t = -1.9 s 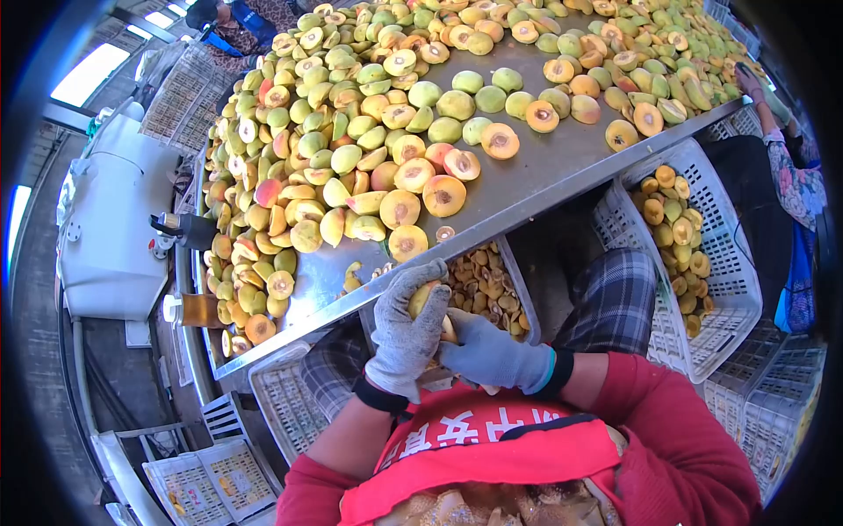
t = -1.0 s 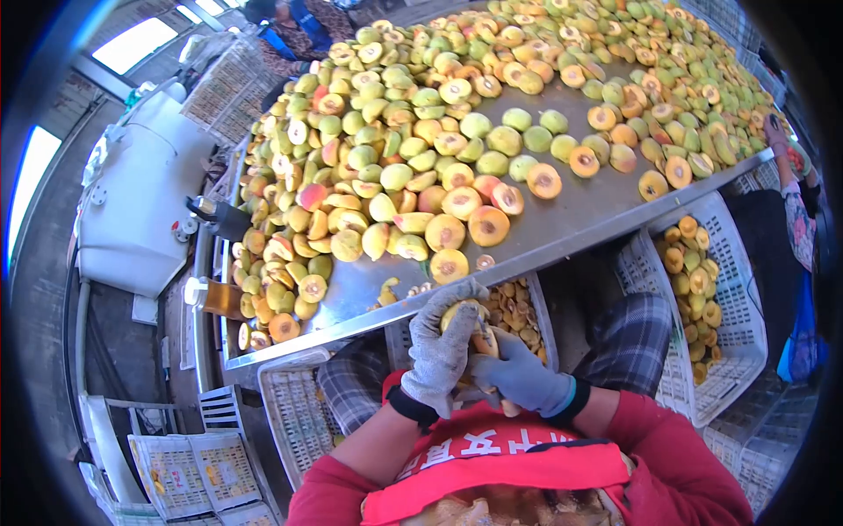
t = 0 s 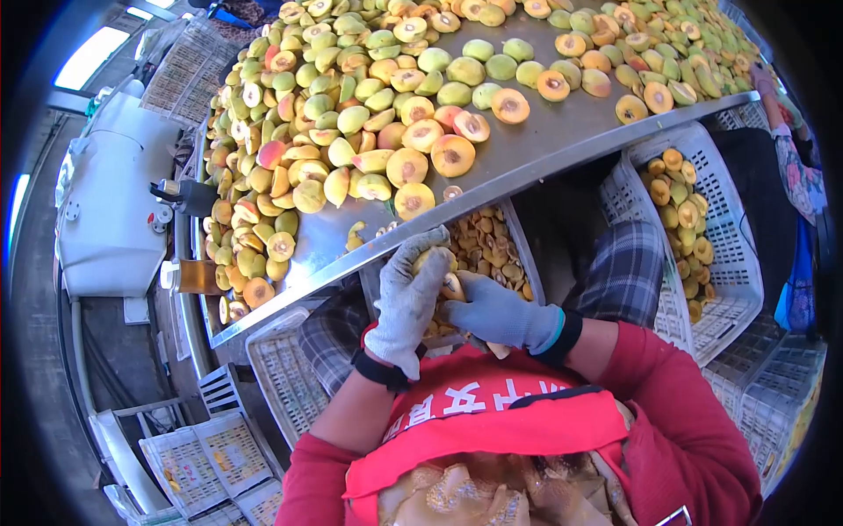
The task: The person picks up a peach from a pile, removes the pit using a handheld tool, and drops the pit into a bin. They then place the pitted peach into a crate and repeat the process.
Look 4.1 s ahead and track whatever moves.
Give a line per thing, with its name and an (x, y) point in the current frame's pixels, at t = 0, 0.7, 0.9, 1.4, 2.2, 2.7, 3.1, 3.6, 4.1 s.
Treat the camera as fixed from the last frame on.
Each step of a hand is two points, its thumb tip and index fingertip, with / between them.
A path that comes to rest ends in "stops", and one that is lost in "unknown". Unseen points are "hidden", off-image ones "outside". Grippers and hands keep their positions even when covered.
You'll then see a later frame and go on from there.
wooden-handled pitting tool: (466, 309) (471, 324) (469, 324) (474, 326) (478, 318) (473, 314) (480, 304) (481, 301) (486, 292)
yellow-green peach half: (433, 263) (442, 280) (445, 280) (443, 279) (446, 275) (400, 268) (264, 358) hidden hidden
yellow peach half: (414, 201) (414, 201) (414, 201) (414, 201) (414, 201) (414, 201) (414, 201) (419, 199) (379, 211)
left hand: (443, 255)/(444, 238) (452, 258)/(460, 259) (453, 256)/(459, 260) (429, 251)/(442, 249) (426, 251)/(442, 246) (358, 236)/(399, 231) (246, 334)/(256, 332) (420, 204)/(420, 174) (386, 203)/(372, 186)
right hand: (443, 311)/(428, 293) (451, 335)/(451, 340) (449, 336)/(457, 342) (452, 335)/(458, 341) (455, 327)/(467, 333) (447, 316)/(458, 330) (466, 254)/(471, 317) (466, 255)/(465, 311) (472, 253)/(467, 299)

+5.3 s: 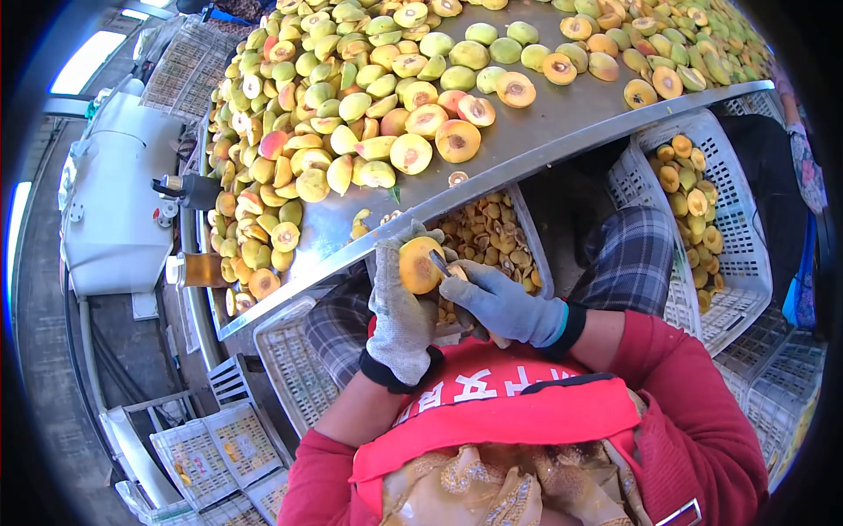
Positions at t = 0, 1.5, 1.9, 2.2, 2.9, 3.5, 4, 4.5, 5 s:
wooden-handled pitting tool: (468, 296) (470, 304) (486, 304) (486, 296) (473, 317) (480, 303) (484, 288) (482, 286) (472, 285)
yellow peach half: (420, 264) (442, 269) (444, 263) (439, 257) (417, 268) (273, 362) hidden hidden hidden
greenish peach half: (377, 175) (377, 175) (377, 175) (377, 175) (377, 175) (377, 175) (384, 184) (417, 256) (421, 268)
left hand: (379, 245)/(415, 228) (449, 240)/(456, 235) (441, 243)/(453, 230) (419, 225)/(435, 216) (403, 263)/(423, 240) (266, 331)/(248, 320) (385, 197)/(374, 168) (398, 238)/(413, 221) (392, 246)/(416, 233)
right hand: (444, 286)/(432, 285) (438, 294)/(445, 308) (452, 273)/(462, 308) (457, 264)/(465, 298) (443, 295)/(452, 324) (446, 285)/(460, 310) (453, 265)/(465, 293) (453, 274)/(455, 290) (450, 290)/(467, 278)

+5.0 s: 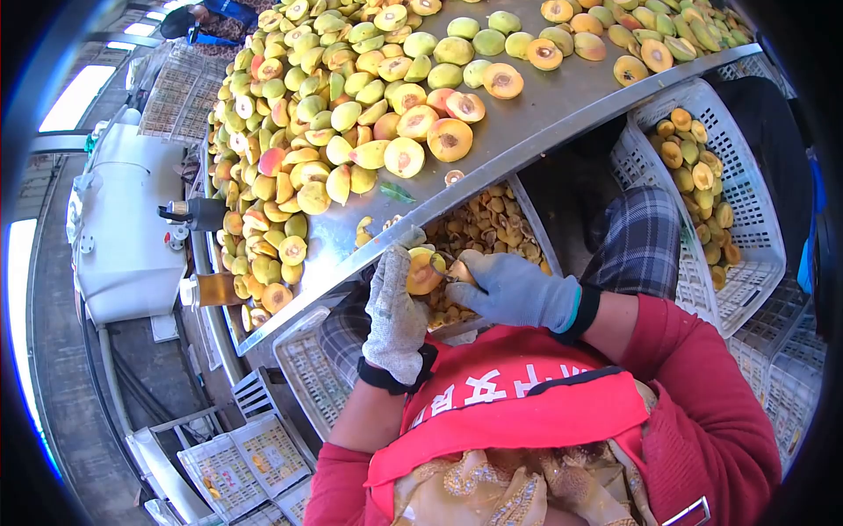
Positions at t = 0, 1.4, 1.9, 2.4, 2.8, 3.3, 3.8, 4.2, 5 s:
wooden-handled pitting tool: (474, 284) (486, 307) (473, 310) (405, 390) (404, 374) (429, 358) (435, 361) (419, 361) (398, 377)
greenish peach half: (421, 271) (435, 258) (418, 279) (337, 338) (338, 344) (376, 324) (381, 327) (384, 322) (367, 325)
left hand: (389, 252)/(414, 237) (429, 249)/(431, 229) (431, 265)/(433, 249) (348, 327)/(354, 311) (349, 327)/(339, 310) (389, 317)/(399, 305) (397, 317)/(407, 308) (391, 305)/(410, 291) (338, 308)/(368, 288)
right hand: (451, 291)/(469, 277) (452, 301)/(458, 311) (445, 316)/(440, 305) (374, 401)/(376, 383) (377, 386)/(381, 370) (413, 373)/(410, 355) (420, 380)/(418, 362) (402, 375)/(418, 374) (379, 384)/(392, 380)

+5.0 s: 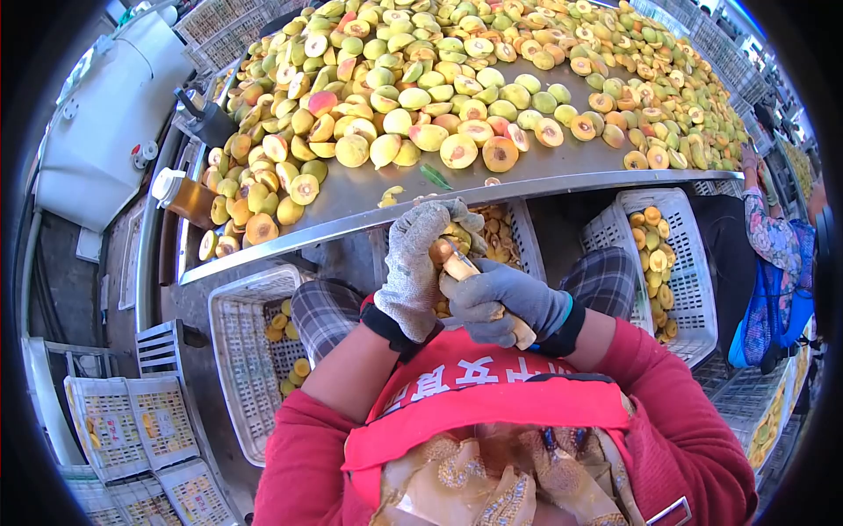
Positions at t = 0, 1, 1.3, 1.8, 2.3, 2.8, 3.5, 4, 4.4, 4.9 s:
wooden-handled pitting tool: (482, 289) (510, 261) (513, 275) (503, 279) (511, 291) (520, 290) (432, 169) (445, 217) (442, 254) (439, 283)
greenish peach half: (452, 242) (249, 335) hidden hidden hidden hidden hidden hidden hidden hidden
yellow peach half: (352, 150) (352, 150) (352, 150) (374, 169) (384, 179) (395, 185) (371, 174) (380, 214) (399, 242) (408, 259)
yellow peach half: hidden hidden hidden hidden hidden hidden (402, 163) (373, 162) stops
left hand: (438, 213)/(462, 212) (247, 270)/(237, 254) (357, 148)/(332, 126) (377, 182)/(365, 145) (389, 170)/(375, 148) (399, 173)/(385, 160) (360, 156)/(366, 153) (340, 204)/(375, 186) (360, 224)/(401, 212) (377, 230)/(415, 230)
right hand: (459, 295)/(469, 295) (502, 218)/(497, 265) (511, 233)/(499, 283) (501, 236)/(489, 287) (510, 247)/(495, 296) (519, 249)/(506, 297) (422, 129)/(412, 145) (420, 233)/(431, 222) (416, 270)/(417, 237) (414, 295)/(426, 283)

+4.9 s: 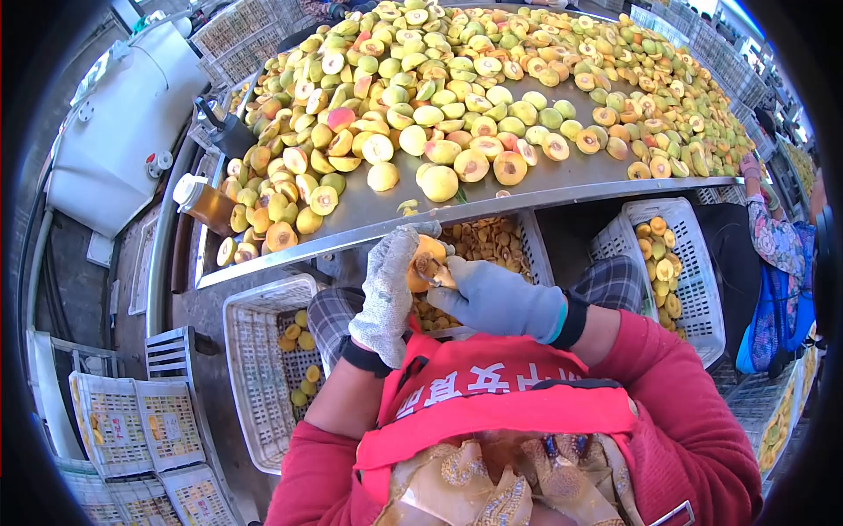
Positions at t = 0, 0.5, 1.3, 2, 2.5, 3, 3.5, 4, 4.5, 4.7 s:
wooden-handled pitting tool: (454, 284) (484, 304) (512, 275) (489, 263) (510, 242) (523, 271) (501, 243) (489, 267) (489, 288) (489, 295)
yellow peach half: (425, 263) (440, 265) (471, 231) (441, 218) (316, 260) hidden hidden hidden hidden hidden
yellow peach half: (383, 176) (383, 176) (383, 176) (383, 176) (383, 176) (392, 169) (437, 211) (452, 251) (449, 255) (446, 255)
left hand: (398, 233)/(433, 235) (432, 237)/(451, 236) (453, 205)/(472, 204) (429, 194)/(443, 191) (319, 255)/(306, 234) (397, 182)/(388, 154) (404, 189)/(432, 188) (433, 237)/(450, 228) (461, 250)/(451, 228) (459, 248)/(455, 228)
right hand: (432, 294)/(443, 285) (448, 285)/(465, 313) (496, 239)/(495, 269) (475, 270)/(491, 262) (497, 254)/(510, 244) (509, 281)/(519, 275) (486, 258)/(494, 258) (472, 277)/(484, 269) (467, 281)/(468, 288) (465, 291)/(466, 300)

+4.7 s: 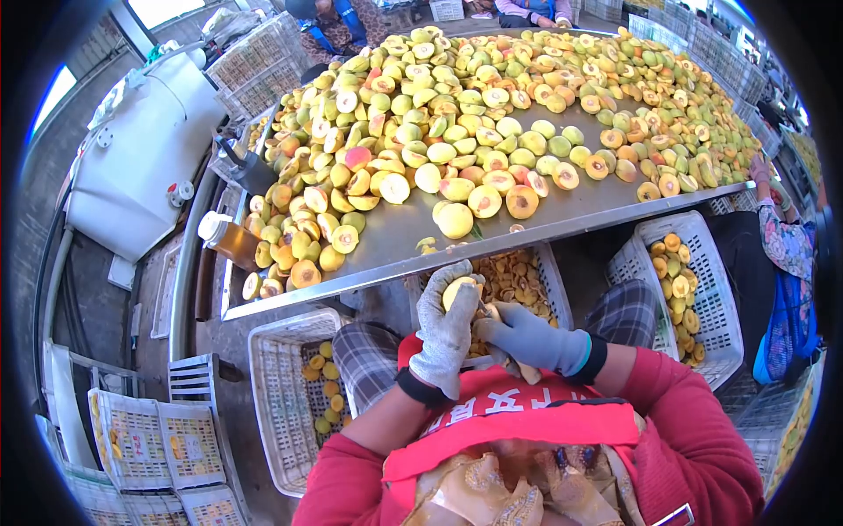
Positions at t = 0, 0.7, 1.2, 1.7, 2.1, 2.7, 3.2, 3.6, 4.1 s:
wooden-handled pitting tool: (502, 330) (492, 324) (503, 334) (501, 342) (497, 338) (514, 327) (517, 324) (518, 326) (527, 319)
yellow peach half: (460, 295) (473, 297) (471, 297) (467, 292) (478, 289) (479, 279) (482, 277) (489, 277) (330, 307)
left hand: (472, 288)/(468, 268) (459, 273)/(475, 260) (477, 274)/(481, 268) (487, 283)/(485, 271) (494, 286)/(491, 277) (486, 263)/(490, 253) (484, 254)/(492, 248) (490, 256)/(498, 250) (336, 291)/(320, 276)
right hand: (479, 327)/(481, 335) (472, 328)/(472, 319) (479, 331)/(488, 344) (477, 342)/(483, 353) (475, 340)/(484, 348) (493, 322)/(504, 326) (494, 319)/(505, 324) (498, 320)/(509, 329) (514, 286)/(513, 321)

